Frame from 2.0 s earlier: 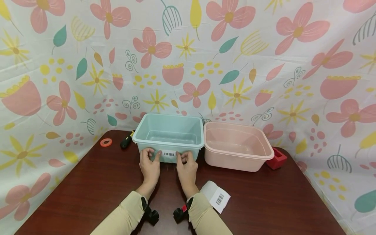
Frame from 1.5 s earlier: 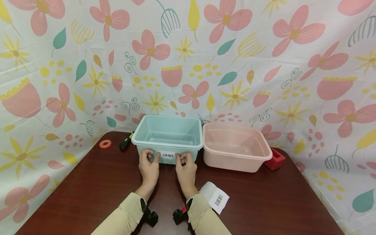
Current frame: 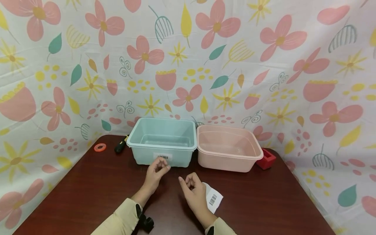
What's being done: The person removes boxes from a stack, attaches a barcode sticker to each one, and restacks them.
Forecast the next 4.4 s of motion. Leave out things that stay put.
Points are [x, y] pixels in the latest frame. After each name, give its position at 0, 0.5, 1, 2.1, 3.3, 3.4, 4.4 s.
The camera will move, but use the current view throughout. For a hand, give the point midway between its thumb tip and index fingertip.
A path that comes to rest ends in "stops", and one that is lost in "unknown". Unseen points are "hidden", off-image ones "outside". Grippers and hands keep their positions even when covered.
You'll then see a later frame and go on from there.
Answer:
white sticker backing paper: [213, 198] [213, 198] [207, 197] [204, 206] [201, 198] stops
white barcode sticker: [213, 199] [213, 199] [212, 202] [211, 208] [208, 198] [209, 193] hidden
left hand: [176, 167] [189, 183] [193, 183] [205, 191] [207, 190] [207, 188] [209, 191]
right hand: [189, 181] [218, 182] [217, 193] [211, 198] [214, 190] [215, 188] [211, 194]

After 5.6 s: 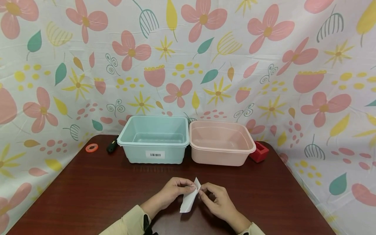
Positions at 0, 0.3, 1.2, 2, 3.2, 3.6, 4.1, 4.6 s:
white sticker backing paper: [190, 196] [190, 196] [191, 198] [191, 198] [195, 191] [195, 188] [193, 181] [191, 179]
white barcode sticker: hidden hidden hidden hidden [205, 179] [209, 178] [212, 176] [214, 175]
left hand: [202, 188] [202, 188] [202, 189] [202, 189] [199, 182] [198, 180] [195, 176] [191, 173]
right hand: [205, 193] [205, 194] [205, 195] [205, 195] [215, 185] [220, 182] [225, 179] [228, 178]

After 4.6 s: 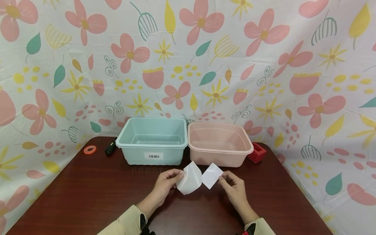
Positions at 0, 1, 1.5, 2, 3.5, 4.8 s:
white sticker backing paper: [190, 180] [178, 181] [175, 178] stops
white barcode sticker: [212, 176] [213, 172] [204, 180] [199, 183] [217, 173] [218, 162]
left hand: [190, 174] [182, 169] [204, 184] [201, 184] [214, 171] [216, 160]
right hand: [226, 178] [227, 176] [216, 184] [211, 189] [233, 174] [233, 161]

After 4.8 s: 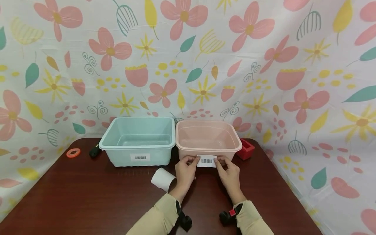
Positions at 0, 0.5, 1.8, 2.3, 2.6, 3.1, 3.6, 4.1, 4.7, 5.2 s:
left hand: [205, 159] [205, 159] [205, 159] [204, 161] [204, 161] [204, 161] [204, 162] [204, 163] [214, 162] [159, 142]
right hand: [221, 160] [222, 159] [223, 158] [223, 158] [223, 159] [223, 160] [223, 163] [224, 164] [228, 163] [232, 158]

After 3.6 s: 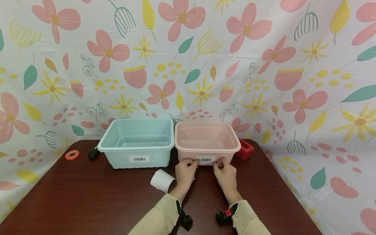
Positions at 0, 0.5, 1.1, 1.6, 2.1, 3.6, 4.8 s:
pink plastic tub: [207, 143] [207, 143] [207, 143] [207, 143] [207, 143] [208, 143] [211, 122]
white barcode sticker: [206, 160] [206, 160] [207, 160] [207, 160] [207, 160] [207, 161] [207, 141]
left hand: [203, 163] [204, 163] [213, 163] [158, 143] [97, 132] [108, 138] [108, 138]
right hand: [222, 164] [223, 165] [227, 163] [231, 159] [250, 151] [239, 134] [246, 119]

